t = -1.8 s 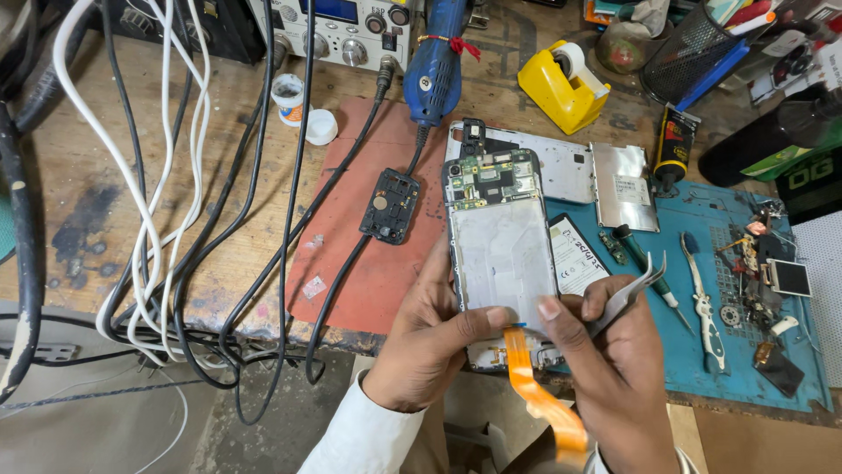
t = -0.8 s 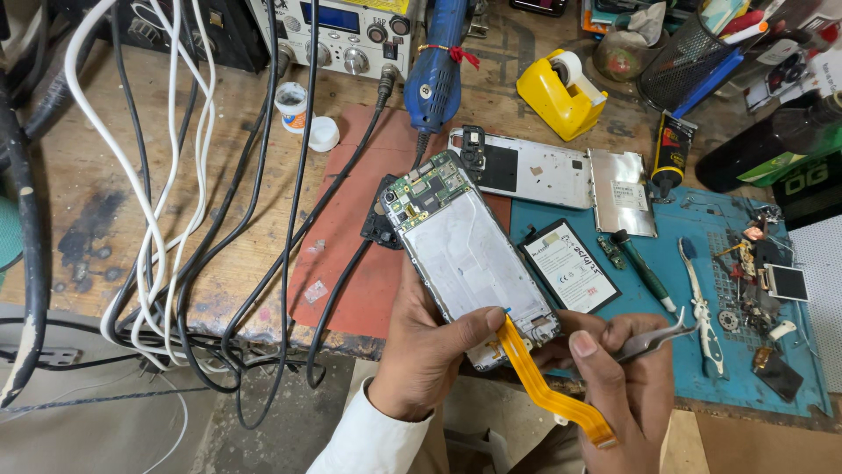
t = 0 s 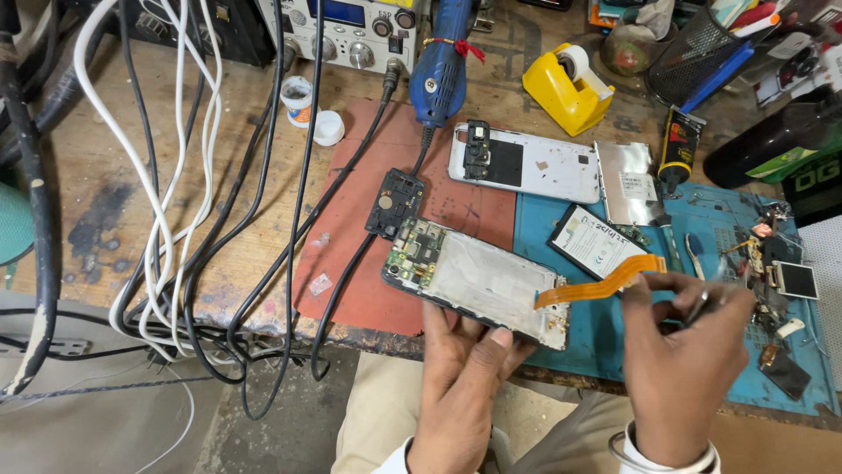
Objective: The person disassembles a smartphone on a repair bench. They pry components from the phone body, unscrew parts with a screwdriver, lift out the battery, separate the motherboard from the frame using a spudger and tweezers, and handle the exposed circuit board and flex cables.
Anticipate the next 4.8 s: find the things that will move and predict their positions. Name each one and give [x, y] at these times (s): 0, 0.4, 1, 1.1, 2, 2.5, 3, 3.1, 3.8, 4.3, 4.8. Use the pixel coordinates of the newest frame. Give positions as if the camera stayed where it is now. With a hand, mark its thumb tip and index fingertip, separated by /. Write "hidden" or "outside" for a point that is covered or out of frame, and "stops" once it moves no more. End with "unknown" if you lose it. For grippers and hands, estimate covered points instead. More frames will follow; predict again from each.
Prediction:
smartphone frame with orange flex cable: [479, 283] [505, 316] [504, 316] [504, 316] [507, 314] [508, 312] [507, 312] [506, 311] [503, 301] stops
green phone motherboard: [416, 254] [439, 288] [446, 286] [447, 290] [444, 293] stops
curved metal tweezers: [704, 304] [720, 342] [693, 344] [693, 344] [692, 360] [691, 362] [690, 353] [681, 389] [519, 384] [530, 379] [564, 383]
black plastic motherboard cover: [393, 204] [393, 204] [393, 204] [393, 204] [387, 228] [376, 220] stops
left hand: [503, 337]/[462, 263] [527, 378]/[505, 310] [495, 360]/[491, 361] [497, 367]/[491, 363] [477, 356]/[433, 217] [441, 359]/[418, 275] [437, 349]/[417, 223] [440, 350]/[428, 227] [442, 349]/[429, 218] [439, 348]/[422, 211] [436, 350]/[427, 221]
right hand: [637, 286]/[683, 304] [680, 325]/[690, 333] [653, 334]/[662, 339] [654, 332]/[662, 340] [668, 357]/[659, 360] [680, 363]/[663, 365] [718, 366]/[724, 341] [710, 375]/[701, 341] [494, 375]/[511, 344] [505, 375]/[522, 343] [545, 380]/[565, 351]

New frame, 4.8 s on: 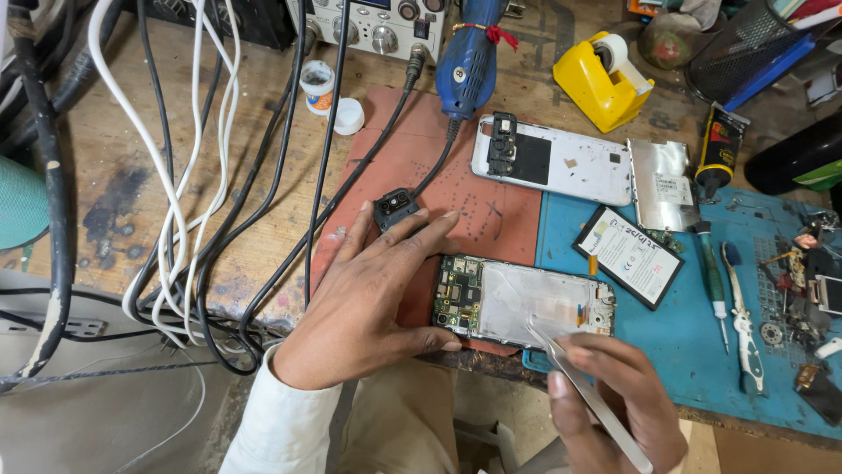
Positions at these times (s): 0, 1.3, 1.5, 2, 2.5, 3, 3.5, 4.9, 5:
smartphone frame with orange flex cable: [524, 304] [524, 309] [524, 308] [504, 304] [520, 310] [521, 304] [509, 309] [523, 303] [504, 311]
curved metal tweezers: [589, 395] [670, 353] stops
green precision screwdriver: [712, 276] [709, 273] [732, 269] [573, 272] [515, 276] [512, 265] [524, 262] [523, 256] [531, 247]
left hand: [453, 351]/[449, 217] [460, 347]/[475, 277] [457, 347]/[467, 243] [459, 349]/[447, 214] [460, 350]/[445, 214] [461, 349]/[445, 213] [459, 349]/[443, 209] [458, 351]/[458, 227] [459, 350]/[459, 227]
right hand: [565, 387]/[588, 357] [707, 309]/[737, 306] [734, 291]/[760, 295] [534, 303]/[663, 255] [497, 302]/[560, 256] [482, 283]/[544, 234] [499, 283]/[553, 233] [509, 277]/[568, 215] [511, 277]/[576, 209]

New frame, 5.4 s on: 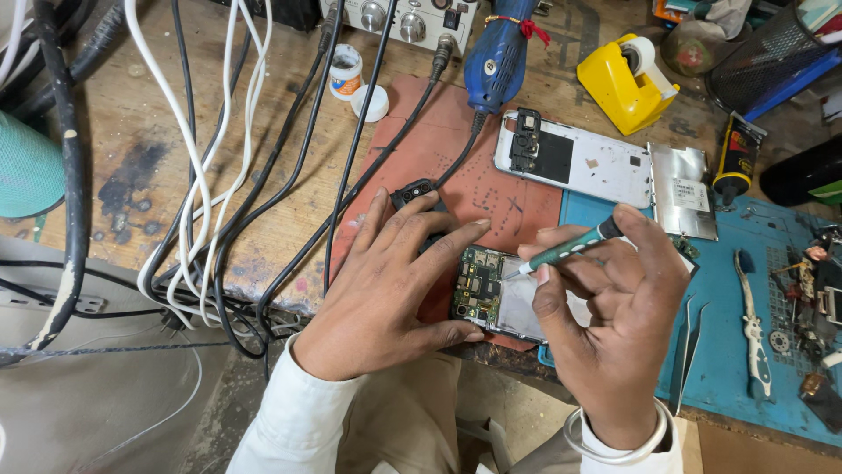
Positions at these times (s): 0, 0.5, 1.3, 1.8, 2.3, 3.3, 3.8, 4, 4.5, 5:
smartphone frame with orange flex cable: [524, 305] [522, 304] [541, 303] stops
curved metal tweezers: [685, 355] [685, 355] [685, 355] [685, 355] [685, 355] [701, 318] [562, 397] [553, 391] [540, 373] [531, 362]
green precision screwdriver: [566, 248] [563, 251] [750, 134] [709, 124] [788, 262] [737, 319] stops
right hand: [542, 277]/[627, 220] [542, 278]/[624, 220] [706, 187]/[839, 126] [693, 149]/[772, 91] [796, 282]/[811, 260] [701, 348]/[731, 346] [550, 413]/[560, 389] [543, 402]/[558, 373] [542, 400]/[547, 361] [535, 389]/[539, 360]

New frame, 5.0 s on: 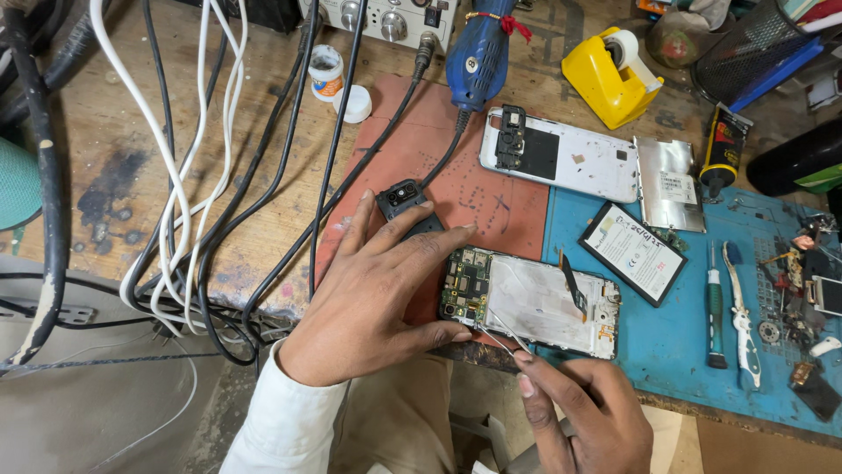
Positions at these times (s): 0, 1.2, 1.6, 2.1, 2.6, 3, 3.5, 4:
curved metal tweezers: [521, 358] [518, 364] [524, 363] [521, 365] [518, 362] [517, 361] [529, 359] [570, 362]
right hand: [527, 385]/[529, 356] [514, 381]/[531, 356] [525, 379]/[536, 355] [511, 378]/[532, 356] [514, 377]/[530, 356] [515, 375]/[529, 352] [519, 372]/[536, 353] [550, 352]/[562, 356]

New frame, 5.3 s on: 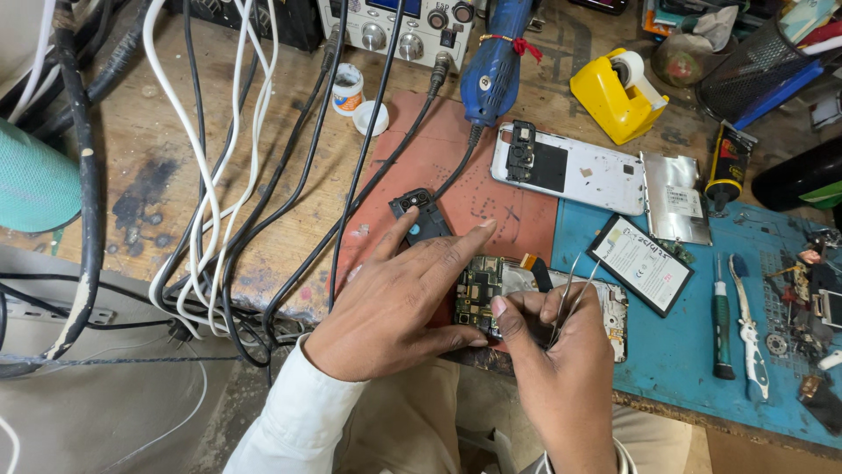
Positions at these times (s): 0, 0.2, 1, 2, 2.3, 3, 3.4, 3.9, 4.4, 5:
smartphone frame with orange flex cable: [537, 298] [534, 293] [525, 307] [561, 296] [561, 296] [561, 296] [561, 296] [561, 296] [552, 309] [569, 291]
green phone motherboard: [479, 295] [480, 293] [562, 283] [509, 300] [511, 307] [513, 337] [508, 338] [461, 305] [464, 309] [427, 299]
curved metal tweezers: [566, 305] [559, 301] [674, 305] [641, 340] [639, 348] [714, 392] [717, 391] [810, 439] [616, 393] [622, 381]
left hand: [480, 344]/[486, 218] [479, 344]/[486, 220] [482, 351]/[477, 214] [479, 340]/[468, 294] [490, 333]/[487, 303] [484, 361]/[498, 341] [478, 364]/[488, 343] [448, 332]/[433, 305] [447, 328]/[441, 295] [418, 321]/[407, 291]
right hand: [504, 301]/[546, 318] [498, 301]/[542, 318] [595, 302]/[628, 317] [542, 329]/[589, 346] [544, 334]/[591, 351] [589, 362]/[641, 378] [603, 361]/[650, 377] [703, 372]/[738, 405] [559, 362]/[611, 382] [573, 346]/[617, 374]

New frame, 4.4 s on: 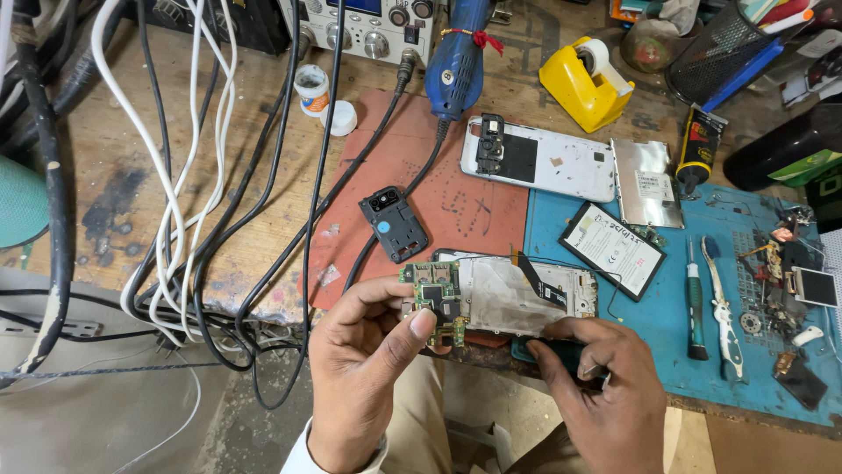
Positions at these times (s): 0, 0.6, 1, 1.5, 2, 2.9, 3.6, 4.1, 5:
smartphone frame with orange flex cable: [516, 296] [535, 278] [574, 259] [632, 301] [624, 301] stops
green phone motherboard: [435, 302] [402, 294] [410, 295] [409, 297] [408, 297] [418, 297] [428, 304] [426, 304] [473, 316]
curved metal tweezers: [595, 378] [601, 366] [628, 346] [709, 393] [675, 386] [630, 433] [476, 439] [471, 443] [624, 350]
white-labelled phone battery: [610, 250] [610, 250] [641, 242] stops
left hand: [421, 321]/[416, 289] [395, 316]/[384, 287] [403, 315]/[393, 289] [402, 320]/[390, 293] [400, 321]/[388, 294] [408, 317]/[390, 273] [417, 323]/[394, 268] [418, 323]/[398, 269] [440, 363]/[419, 286]
right hand: [540, 350]/[589, 367] [553, 334]/[596, 359] [585, 321]/[622, 342] [658, 359]/[693, 390] [628, 356]/[667, 375] [577, 365]/[614, 397] [444, 340]/[483, 388] [438, 345]/[477, 393] [520, 349]/[575, 362]

